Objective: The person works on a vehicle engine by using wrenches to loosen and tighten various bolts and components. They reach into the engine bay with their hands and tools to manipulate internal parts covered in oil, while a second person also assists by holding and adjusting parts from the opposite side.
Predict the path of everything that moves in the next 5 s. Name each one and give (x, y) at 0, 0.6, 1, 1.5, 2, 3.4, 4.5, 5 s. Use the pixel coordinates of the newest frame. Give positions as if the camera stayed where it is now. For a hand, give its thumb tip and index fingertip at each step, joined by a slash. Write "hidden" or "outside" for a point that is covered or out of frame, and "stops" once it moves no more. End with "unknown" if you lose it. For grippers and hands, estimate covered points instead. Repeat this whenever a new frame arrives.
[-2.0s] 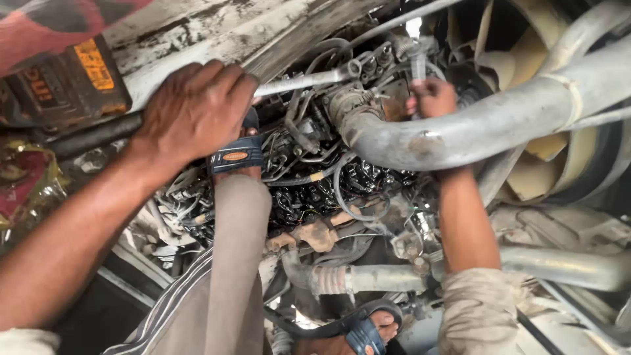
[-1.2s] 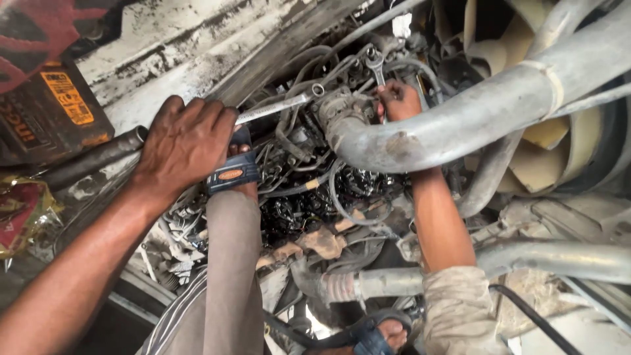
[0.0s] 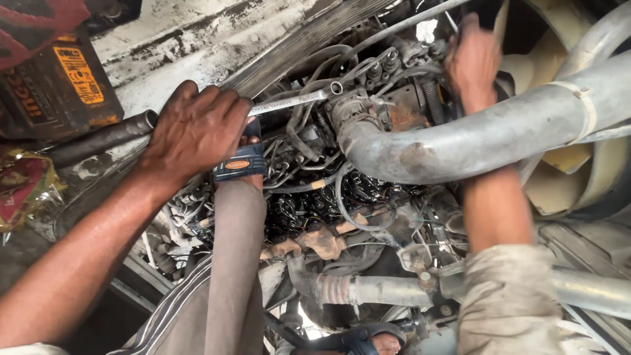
short silver open-end wrench: (455, 28) (388, 90) (388, 90) (390, 83) (433, 26) (394, 50) (394, 50) (391, 45)
left hand: (247, 117)/(233, 108) (236, 112)/(232, 110) (237, 111)/(231, 110) (244, 115)/(231, 111) (238, 111)/(232, 106) (237, 109)/(234, 105) (250, 121)/(232, 109) (248, 112)/(238, 105)
right hand: (461, 38)/(464, 30) (387, 92)/(384, 94) (390, 95)/(386, 95) (385, 82)/(385, 83) (448, 26)/(450, 13) (395, 61)/(397, 54) (380, 56)/(407, 59) (386, 63)/(396, 47)

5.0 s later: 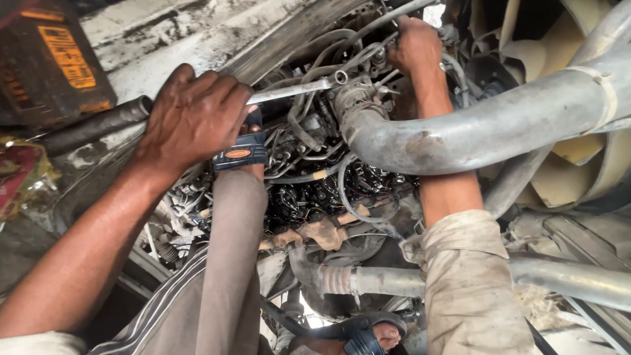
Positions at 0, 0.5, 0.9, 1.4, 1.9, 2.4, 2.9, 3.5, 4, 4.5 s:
right hand: (391, 47)/(403, 29) (391, 46)/(401, 28) (402, 42)/(408, 47) (392, 43)/(407, 43) (388, 44)/(407, 51) (388, 37)/(408, 35) (399, 37)/(399, 30) (393, 35)/(395, 24) (393, 38)/(397, 27) (389, 42)/(401, 29)

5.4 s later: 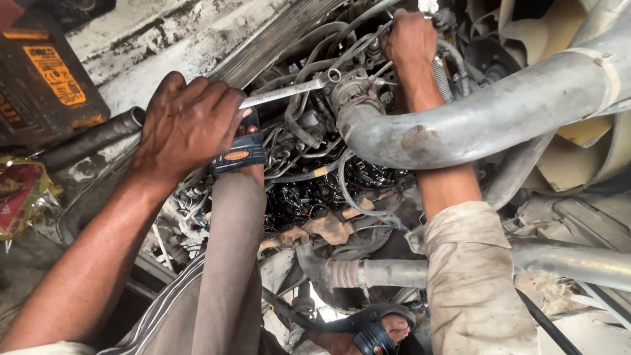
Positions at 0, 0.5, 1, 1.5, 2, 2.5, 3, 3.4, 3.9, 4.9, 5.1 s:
long silver offset ring wrench: (261, 99) (262, 99) (262, 100) (261, 98) (262, 99) (261, 102) (261, 102) (259, 101) (259, 101) (260, 110) (277, 147)
short silver open-end wrench: (393, 19) (393, 19) (396, 20) (395, 16) (395, 18) (394, 21) (397, 24) (411, 78) (391, 76) (394, 76) (382, 66)
left hand: (233, 102)/(228, 100) (233, 103)/(228, 99) (237, 105)/(228, 99) (237, 102)/(228, 98) (239, 106)/(226, 100) (239, 107)/(227, 103) (238, 107)/(226, 102) (238, 107)/(223, 103) (235, 104)/(221, 108) (236, 109)/(231, 103) (238, 166)/(217, 165)
right hand: (385, 33)/(401, 29) (384, 35)/(402, 34) (387, 37)/(404, 31) (389, 34)/(400, 24) (389, 34)/(397, 24) (389, 37)/(395, 19) (392, 37)/(398, 16) (412, 87)/(407, 81) (387, 83)/(391, 73) (395, 87)/(396, 75) (403, 90)/(401, 75)

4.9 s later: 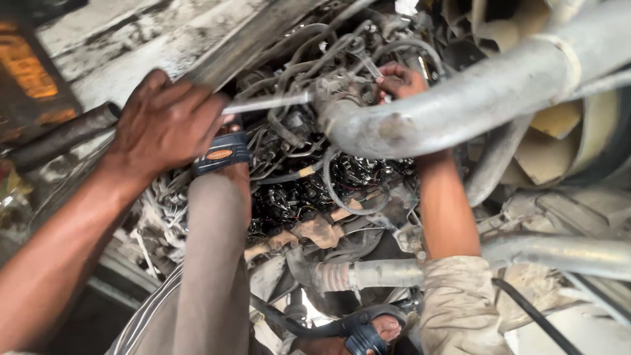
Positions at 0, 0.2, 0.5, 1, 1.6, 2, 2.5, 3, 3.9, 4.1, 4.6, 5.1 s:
long silver offset ring wrench: (246, 106) (265, 140) (293, 218) (335, 177) (376, 136) (385, 134) (394, 141) (393, 142) (373, 134) (375, 136) (374, 140) (380, 131)
short silver open-end wrench: (375, 72) (363, 63) (349, 50) (348, 41) (346, 48) (344, 39) (344, 48) (337, 53) hidden hidden hidden hidden
left hand: (222, 105)/(217, 100) (227, 159)/(206, 160) (256, 224)/(258, 214) (334, 145)/(330, 141) (375, 146)/(384, 151) (383, 144)/(391, 152) (391, 150)/(395, 165) (391, 149)/(396, 164) (383, 145)/(373, 139) (393, 143)/(378, 143) (392, 189)/(376, 148) (402, 183)/(378, 146)
right hand: (376, 82)/(376, 72) (384, 85)/(381, 71) (386, 87)/(382, 72) (392, 87)/(387, 68) (382, 82)/(366, 69) (393, 80)/(372, 77) (391, 80)/(377, 76) (376, 86)/(366, 80) (389, 162)/(384, 150) (410, 177)/(391, 166) (420, 185)/(397, 187) (422, 178)/(404, 181)

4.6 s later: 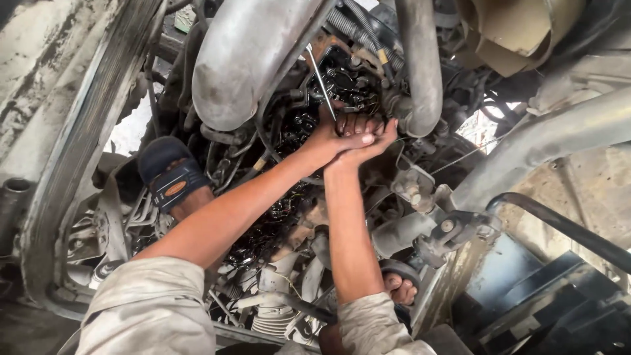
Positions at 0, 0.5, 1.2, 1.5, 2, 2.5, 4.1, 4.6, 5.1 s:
long silver offset ring wrench: (327, 99) (330, 85) (334, 65) (326, 51) (338, 73) (338, 73) hidden (362, 38) (316, 105)
left hand: (368, 140)/(342, 106) (378, 129)/(344, 103) (362, 72)/(346, 73) (336, 38)/(337, 43) (328, 37)/(337, 49) (309, 36)/(328, 40) (299, 23)/(310, 29) (311, 23)/(320, 30) (323, 43)/(331, 52)
right hand: (396, 121)/(370, 136) (400, 113)/(379, 126) (399, 82)/(383, 98) (395, 83)/(385, 105) (404, 92)/(391, 100) (406, 96)/(392, 104) (374, 24)/(367, 32) (352, 28)/(351, 29) (343, 130)/(345, 89)

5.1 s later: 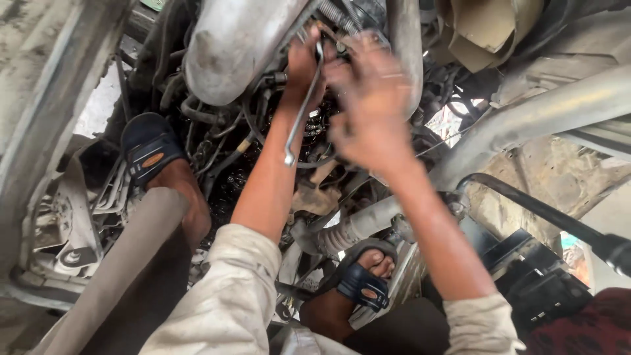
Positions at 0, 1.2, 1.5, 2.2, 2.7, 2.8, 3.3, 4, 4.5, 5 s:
long silver offset ring wrench: (307, 97) (164, 199) (123, 192) outside (7, 159) (8, 172) (40, 164) stops
short silver open-end wrench: hidden (255, 180) (268, 174) (297, 135) (326, 76) (328, 101) (298, 35) (264, 16) (273, 19) outside
left hand: (317, 36)/(323, 46) (242, 206)/(246, 194) (210, 212)/(222, 166) outside (43, 144)/(14, 120) (38, 153)/(3, 130) (62, 149)/(32, 130) stops
right hand: (341, 117)/(345, 77) (257, 187)/(259, 146) (266, 187)/(275, 171) (296, 139)/(292, 138) (314, 80)/(305, 68) (322, 79)/(309, 62) (311, 39)/(312, 45) (260, 25)/(268, 35) (271, 30)/(277, 34) outside

